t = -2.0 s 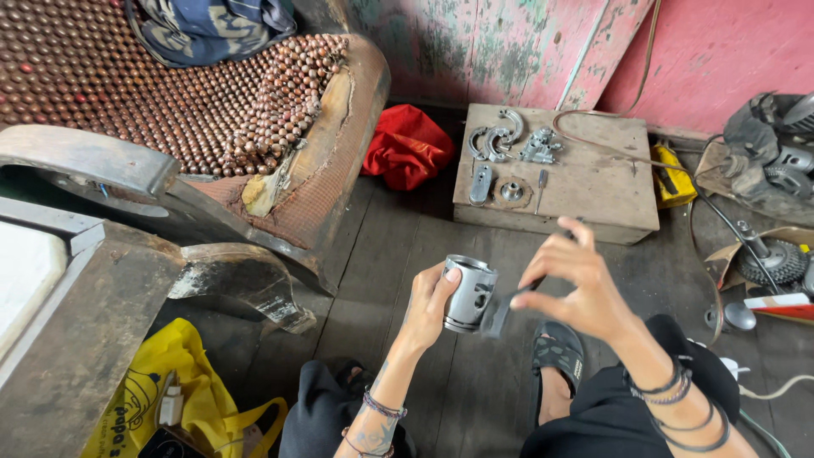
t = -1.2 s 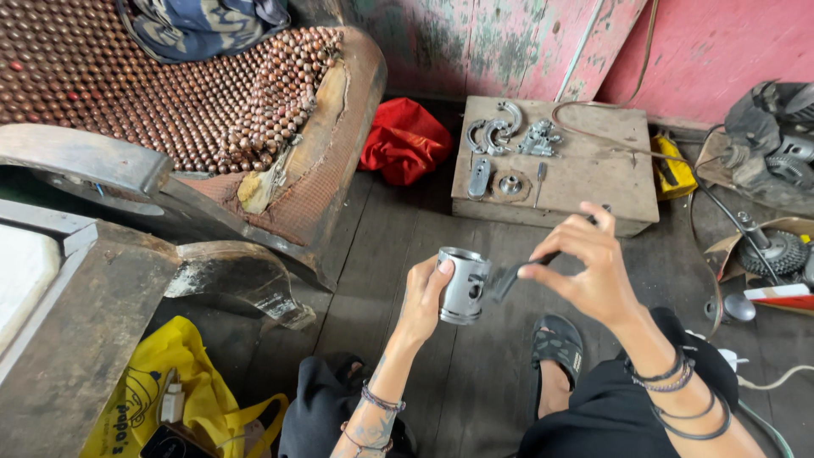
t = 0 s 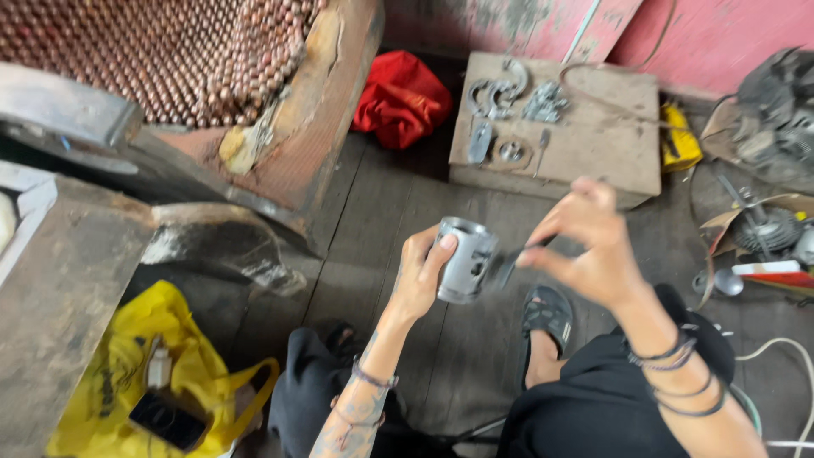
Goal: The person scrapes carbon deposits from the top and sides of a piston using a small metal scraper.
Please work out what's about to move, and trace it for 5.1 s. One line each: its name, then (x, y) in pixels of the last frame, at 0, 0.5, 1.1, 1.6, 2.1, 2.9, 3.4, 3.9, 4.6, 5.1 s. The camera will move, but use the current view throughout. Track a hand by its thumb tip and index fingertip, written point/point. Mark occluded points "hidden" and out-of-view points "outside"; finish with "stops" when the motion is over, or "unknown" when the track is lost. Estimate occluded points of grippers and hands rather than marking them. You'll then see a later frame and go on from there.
silver metal piston: (466, 260) (460, 258) (458, 258) (461, 257) (463, 260) (466, 256) (465, 235) (457, 227) (462, 243) (483, 243)
small black-handled scraper brush: (528, 249) (536, 237) (536, 237) (530, 250) (523, 263) (533, 240) (551, 206) (556, 204) (530, 232) (514, 270)
left hand: (454, 232)/(450, 263) (448, 232)/(452, 261) (447, 233)/(448, 261) (451, 230)/(449, 258) (453, 234)/(456, 259) (461, 227)/(462, 252) (481, 249)/(458, 212) (440, 219)/(453, 206) (465, 235)/(461, 187) (467, 236)/(464, 194)
right hand: (515, 257)/(534, 247) (520, 244)/(537, 236) (519, 244)/(539, 239) (509, 258)/(528, 253) (504, 272)/(524, 267) (520, 243)/(541, 243) (561, 197)/(555, 217) (571, 197)/(556, 220) (521, 232)/(538, 239) (497, 275)/(523, 276)

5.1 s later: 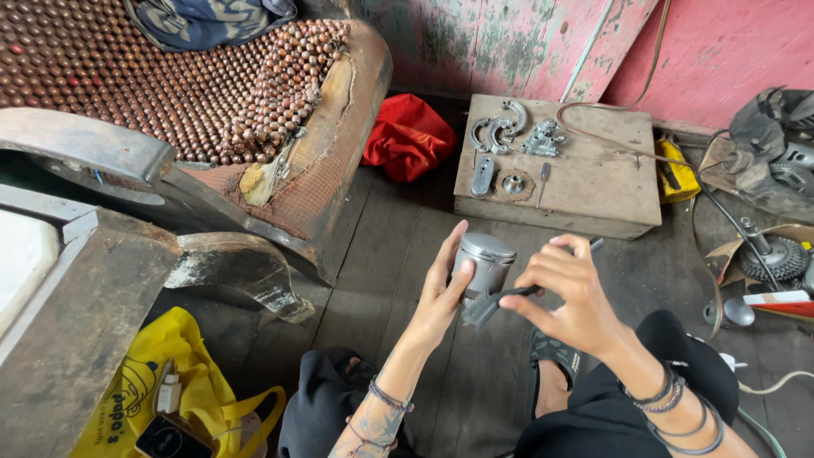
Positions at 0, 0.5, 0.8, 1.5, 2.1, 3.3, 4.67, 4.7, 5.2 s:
silver metal piston: (483, 267) (470, 274) (468, 275) (472, 279) (471, 278) (460, 258) (449, 251) stops
small black-handled scraper brush: (514, 293) (524, 285) (517, 293) (531, 278) (536, 270) (524, 277) (515, 279) (519, 275) (514, 280)
left hand: (467, 261)/(465, 221) (461, 261)/(467, 226) (457, 261)/(467, 228) (464, 262)/(469, 232) (466, 263)/(465, 229) (457, 255)/(436, 217) (459, 261)/(404, 217) (459, 261)/(404, 217) (459, 262)/(414, 217)
right hand: (498, 298)/(522, 299) (506, 289)/(529, 290) (500, 298)/(523, 294) (518, 283)/(539, 278) (522, 277)/(546, 272) (507, 283)/(531, 279) (500, 279)/(524, 276) (499, 280)/(523, 277) (496, 286)/(520, 285)

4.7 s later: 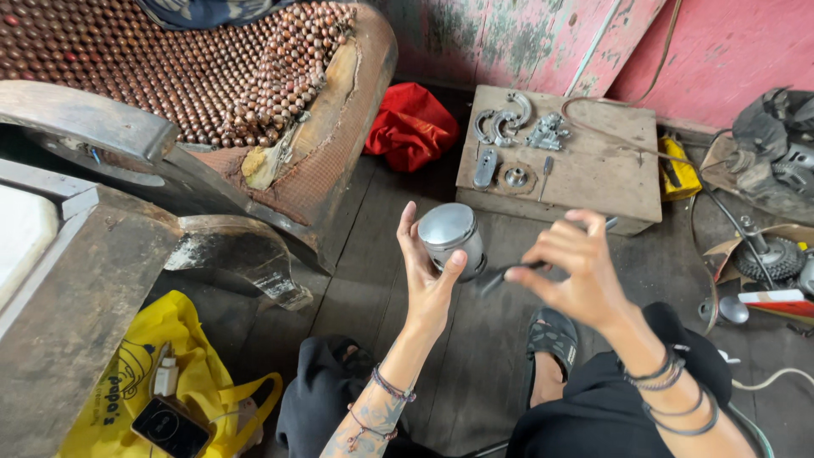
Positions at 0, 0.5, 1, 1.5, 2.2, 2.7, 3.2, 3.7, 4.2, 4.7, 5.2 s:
silver metal piston: (454, 240) (455, 243) (453, 243) (463, 251) (469, 266) stops
small black-handled scraper brush: (524, 267) (519, 272) (523, 268) (527, 269) (511, 293) (513, 291) (524, 275) (529, 272) (512, 293) (506, 297) (513, 288)
left hand: (464, 251)/(409, 206) (464, 252)/(419, 206) (466, 254)/(431, 202) (490, 263)/(464, 214) (485, 251)/(483, 238) (487, 255)/(481, 242) (487, 253)/(481, 240) (482, 250)/(481, 242) (487, 256)/(480, 243) (484, 255)/(476, 242) (482, 254)/(473, 239)
right hand: (503, 272)/(528, 269) (500, 277)/(524, 277) (503, 274)/(525, 272) (510, 274)/(533, 272) (489, 300)/(512, 294) (491, 296)/(515, 288) (509, 282)/(534, 273) (512, 280)/(536, 270) (492, 296)/(515, 290) (486, 302)/(510, 296) (493, 293)/(517, 287)

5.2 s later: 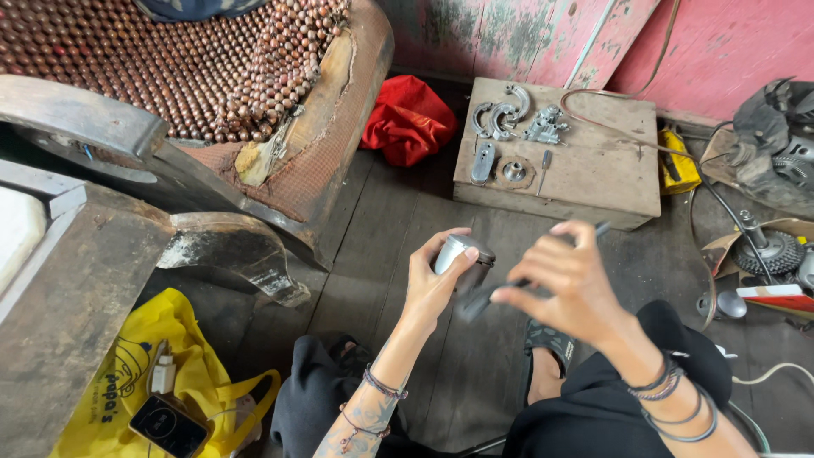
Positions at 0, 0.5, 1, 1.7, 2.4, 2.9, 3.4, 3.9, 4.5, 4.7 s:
silver metal piston: (462, 266) (465, 267) (467, 269) (468, 268) (452, 256) (456, 248) stops
small black-handled scraper brush: (511, 286) (520, 275) (525, 269) (519, 280) (517, 261) (527, 256) (525, 260) (523, 267) (526, 259) (520, 273)
left hand: (480, 251)/(471, 236) (476, 247)/(470, 236) (471, 244)/(476, 235) (456, 239)/(477, 230) (440, 263)/(447, 211) (458, 268)/(452, 209) (465, 268)/(452, 209) (473, 272)/(454, 213) (477, 266)/(452, 210) (479, 270)/(455, 212)
right hand: (490, 291)/(515, 285) (497, 284)/(522, 276) (505, 277)/(529, 271) (497, 286)/(521, 282) (507, 267)/(528, 269) (514, 266)/(530, 261) (511, 269)/(526, 262) (505, 277)/(522, 270) (511, 268)/(530, 260) (498, 285)/(518, 276)

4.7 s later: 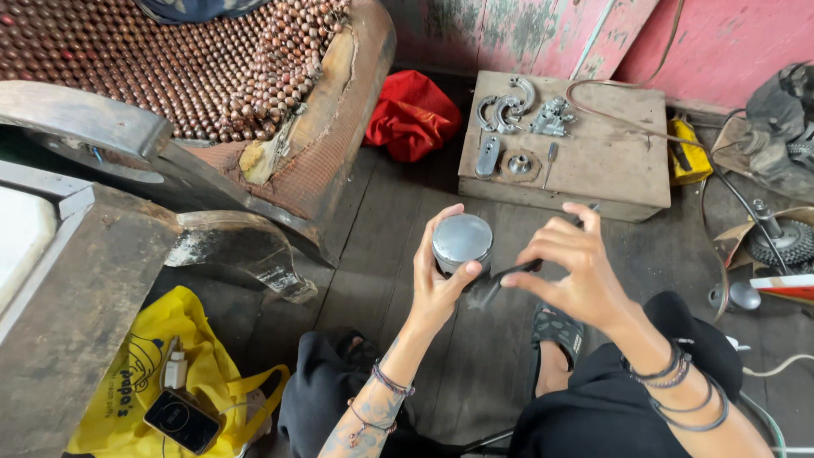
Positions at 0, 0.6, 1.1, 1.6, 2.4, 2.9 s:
silver metal piston: (462, 246) (463, 247) (470, 249) (464, 250) (463, 268) (466, 270)
small black-handled scraper brush: (521, 267) (529, 262) (536, 251) (530, 263) (530, 275) (531, 272)
left hand: (480, 265)/(456, 207) (474, 258)/(462, 209) (482, 262)/(473, 212) (472, 260)/(465, 212) (443, 247)/(482, 227) (442, 245)/(485, 228)
right hand: (500, 280)/(520, 271) (512, 271)/(533, 267) (520, 258)/(541, 260) (512, 272)/(532, 270) (510, 284)/(532, 285) (512, 283)/(535, 280)

